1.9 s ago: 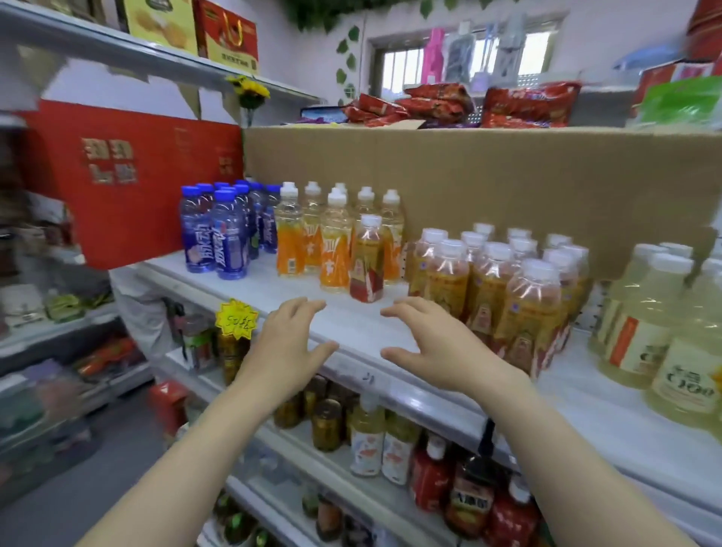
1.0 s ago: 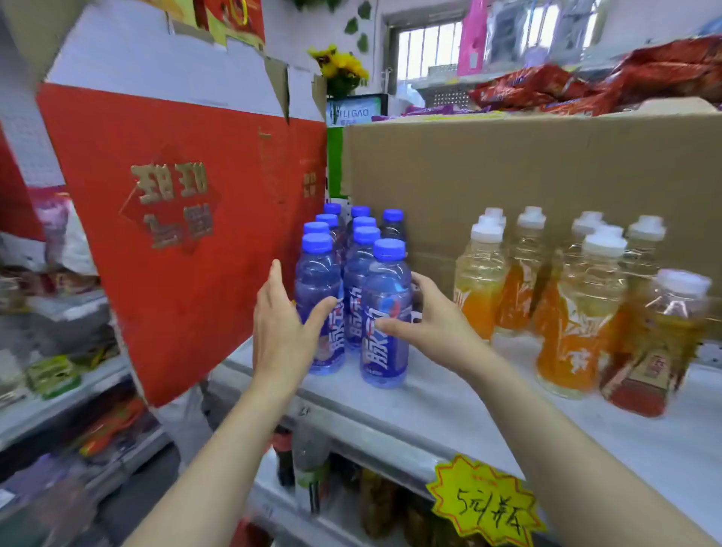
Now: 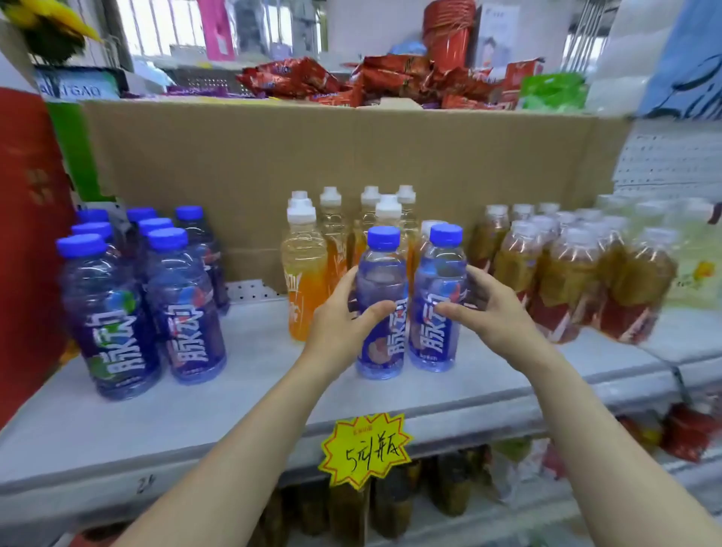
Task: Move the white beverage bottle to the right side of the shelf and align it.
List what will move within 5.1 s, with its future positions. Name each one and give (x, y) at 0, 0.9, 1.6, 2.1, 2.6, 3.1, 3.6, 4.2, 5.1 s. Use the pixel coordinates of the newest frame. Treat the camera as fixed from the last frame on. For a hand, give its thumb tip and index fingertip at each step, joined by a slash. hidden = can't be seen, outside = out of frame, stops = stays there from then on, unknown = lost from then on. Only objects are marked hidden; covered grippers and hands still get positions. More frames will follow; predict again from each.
blue drink bottle with peach label: (381, 305) (385, 290) stops
blue drink bottle with lime label: (107, 318) (104, 313) (250, 311) (300, 303) stops
blue drink bottle with peach label: (184, 307) (177, 306) (307, 307) (347, 297) (342, 294) (341, 295) (343, 292) stops
blue drink bottle with peach label: (99, 248) (99, 248) (99, 248) (99, 248) (109, 286) (111, 289) (104, 282) (84, 248) (84, 248)
blue drink bottle with lime label: (152, 242) (152, 242) (152, 242) (152, 242) (152, 242) (152, 242) (152, 242) (159, 287) (150, 277)
left hand: (393, 301)/(369, 264) (129, 315)/(62, 297) (262, 319)/(246, 303) (309, 312)/(297, 297) (141, 297)/(85, 281) (120, 290)/(97, 277) (108, 281)/(81, 272) (195, 318)/(160, 305) (179, 301)/(125, 307)
right hand: (437, 311)/(445, 273) (175, 312)/(206, 270) (307, 314)/(325, 279) (347, 304)/(363, 265) (340, 297)/(371, 262) (341, 296)/(372, 259) (346, 299)/(371, 264) (346, 296)/(359, 276) (344, 301)/(360, 274)

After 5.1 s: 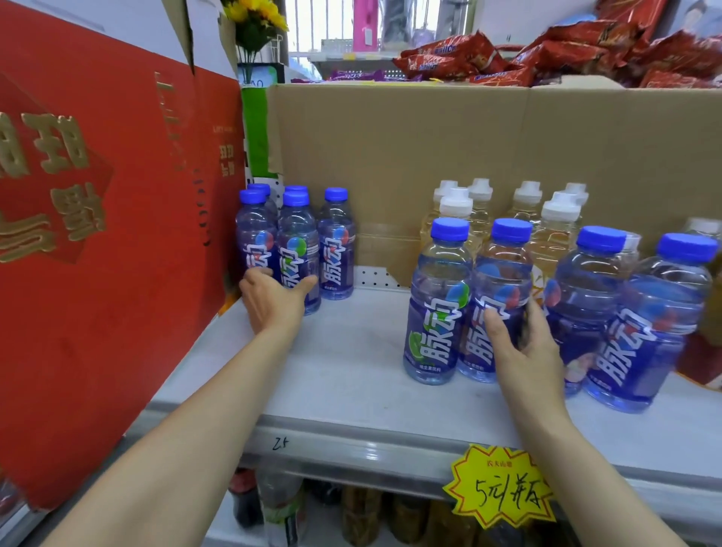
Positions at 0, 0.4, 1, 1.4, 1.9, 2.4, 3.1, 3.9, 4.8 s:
blue drink bottle with peach label: (582, 307) (582, 307) (582, 307) (582, 307) (582, 307) (582, 307) (584, 314) (492, 311) (279, 278)
blue drink bottle with peach label: (651, 324) (651, 324) (651, 324) (651, 324) (651, 324) (651, 324) (651, 324) (572, 329) (369, 293)
blue drink bottle with lime label: (439, 302) (439, 300) (276, 279) (257, 270) (255, 268) (249, 265) (233, 257) stops
blue drink bottle with peach label: (498, 300) (497, 300) (380, 287) (337, 259) (338, 256) (337, 256) (340, 247) stops
left hand: (315, 277)/(271, 274) (457, 332)/(433, 296) (287, 304)/(258, 282) (260, 291)/(237, 274) (252, 291)/(232, 270) (244, 290)/(226, 265) (594, 321)/(549, 280) (500, 359)/(480, 299) (301, 312)/(260, 288)
right hand: (491, 309)/(511, 282) (479, 323)/(510, 288) (367, 317)/(396, 287) (328, 284)/(354, 263) (330, 278)/(351, 259) (335, 270)/(357, 262) (693, 253)/outside (543, 365)/(568, 331) (358, 321)/(385, 291)

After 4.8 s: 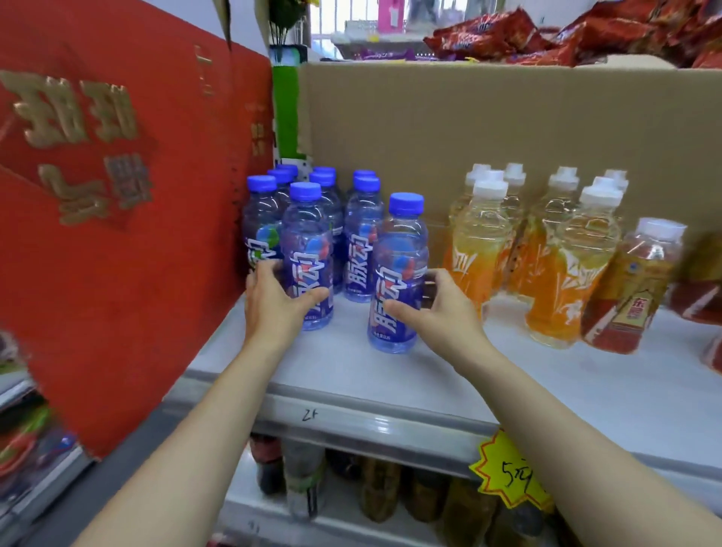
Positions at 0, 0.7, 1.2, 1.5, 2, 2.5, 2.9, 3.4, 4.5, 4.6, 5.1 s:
blue drink bottle with peach label: (307, 257) (303, 255) (297, 251) stops
blue drink bottle with peach label: (398, 274) (349, 258) (342, 253) stops
blue drink bottle with lime label: (263, 231) (263, 231) (263, 231) (263, 231) (251, 239) stops
orange drink bottle with white cap: (478, 248) (478, 248) (478, 248) (478, 248) (478, 248) (478, 248) (478, 248) (474, 254) (503, 260) (508, 262) (518, 267)
brown drink bottle with gold label: (633, 286) (633, 286) (633, 286) (633, 286) (633, 286) (633, 286) (633, 286) (633, 286) (642, 290) (658, 297) outside
left hand: (327, 292)/(288, 267) (301, 288)/(280, 275) (293, 279)/(274, 272) (293, 280)/(276, 275) (288, 284)/(244, 260) (290, 284)/(240, 261) (307, 259)/(259, 228) (488, 278)/(455, 254) (521, 271)/(480, 257) (528, 272)/(487, 258) (528, 282)/(504, 267)
right hand: (385, 302)/(412, 274) (344, 292)/(366, 260) (335, 284)/(358, 264) (334, 286)/(358, 273) (337, 286)/(358, 275) (339, 284)/(359, 273) (348, 277)/(363, 263) (568, 269)/(624, 256) (632, 268)/(661, 246) (650, 274)/(679, 249) outside

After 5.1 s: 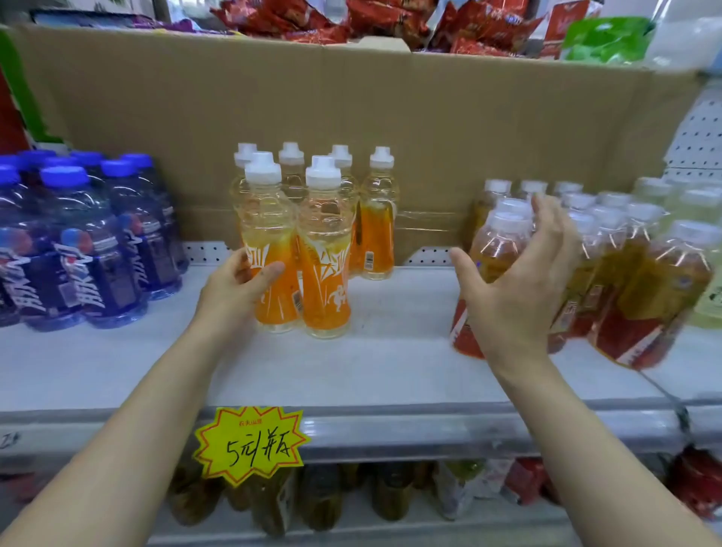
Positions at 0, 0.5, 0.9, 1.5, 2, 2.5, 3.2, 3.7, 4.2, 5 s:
orange drink bottle with white cap: (271, 245) (189, 245) (171, 243) (171, 243) (171, 243) (171, 243) (185, 246) (283, 251) (342, 232) (347, 216)
orange drink bottle with white cap: (324, 248) (350, 243) (378, 231) (376, 231) (376, 231) (375, 231) (376, 230) (394, 229) (393, 230) (387, 227)
orange drink bottle with white cap: (243, 186) (243, 186) (243, 186) (280, 224) (298, 224) stops
left hand: (281, 258)/(269, 246) (206, 256)/(192, 249) (286, 241)/(243, 206) (291, 252)/(266, 238) (307, 252)/(294, 236) (271, 200)/(213, 171) (212, 271)/(182, 256) (299, 296)/(282, 273) (351, 272)/(323, 259) (329, 251)/(284, 240)
right hand: (459, 244)/(538, 200) (327, 291)/(353, 259) (352, 267)/(390, 245) (354, 262)/(388, 240) (355, 262)/(388, 243) (362, 261)/(387, 244) (365, 262)/(388, 246) (382, 256)/(404, 245) stops

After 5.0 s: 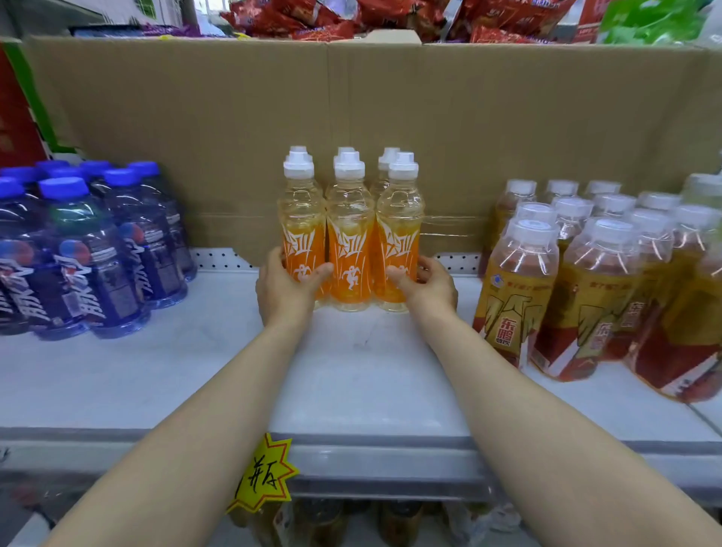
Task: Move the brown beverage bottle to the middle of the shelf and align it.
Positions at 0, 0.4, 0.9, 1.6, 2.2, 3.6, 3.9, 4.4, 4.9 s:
orange drink bottle with white cap: (398, 233) (396, 235) (408, 202) stops
brown drink bottle with gold label: (514, 293) (514, 293) (510, 301) (411, 226) stops
brown drink bottle with gold label: (690, 327) (690, 327) (690, 327) outside outside outside stops
brown drink bottle with gold label: (587, 301) (587, 301) (587, 301) (587, 301) (524, 307) (441, 305) stops
brown drink bottle with gold label: (639, 282) (639, 282) (639, 282) (639, 282) (639, 282) (603, 317) (570, 321) (641, 301) (641, 301)
brown drink bottle with gold label: hidden (688, 258) (688, 258) (688, 258) (688, 258) (688, 258) (688, 258) (660, 274) (666, 289)
brown drink bottle with gold label: (530, 217) (530, 217) (530, 217) (530, 217) (530, 217) (530, 217) (530, 217) (530, 217) (570, 285)
left hand: (334, 260)/(290, 248) (347, 266)/(275, 245) (548, 319)/(493, 252) (678, 295)/(585, 221) (548, 305)/(494, 243) (571, 306)/(546, 229) (532, 308)/(500, 233) (610, 228)/(539, 177) (532, 247)/(525, 198)
right hand: (391, 262)/(412, 255) (390, 262)/(411, 256) (639, 226)/(680, 197) outside (698, 340)/(709, 297) outside outside (644, 289)/(690, 259) (670, 312)/(662, 281)

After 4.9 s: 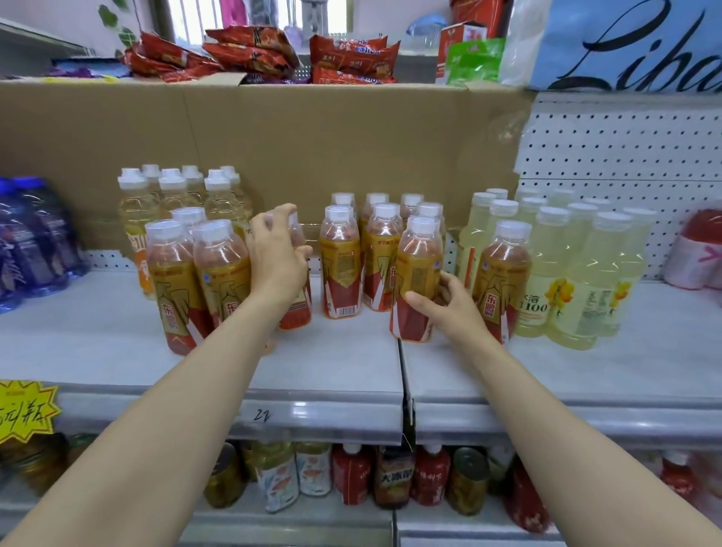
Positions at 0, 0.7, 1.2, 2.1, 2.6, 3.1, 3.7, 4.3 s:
brown drink bottle with gold label: (416, 280) (420, 282) (418, 280) (418, 281) (428, 289) (427, 289) (428, 292) (490, 311)
brown drink bottle with gold label: (290, 271) (281, 241) stops
brown drink bottle with gold label: (341, 262) (341, 261) (344, 257) (349, 236) stops
brown drink bottle with gold label: (432, 220) (432, 220) (432, 220) (432, 220) (432, 220) (432, 220) (432, 220) (426, 254)
left hand: (301, 244)/(291, 205) (351, 260)/(325, 225) (356, 267)/(336, 247) (361, 228)/(319, 203) (384, 236)/(384, 199) (388, 252)/(384, 200) (391, 247)/(386, 195) (439, 226)/(434, 198)
right hand: (403, 297)/(426, 274) (408, 298)/(423, 278) (408, 296)/(422, 275) (407, 298)/(422, 277) (428, 308)/(424, 288) (426, 308)/(423, 288) (423, 315)/(430, 290) (487, 333)/(491, 304)

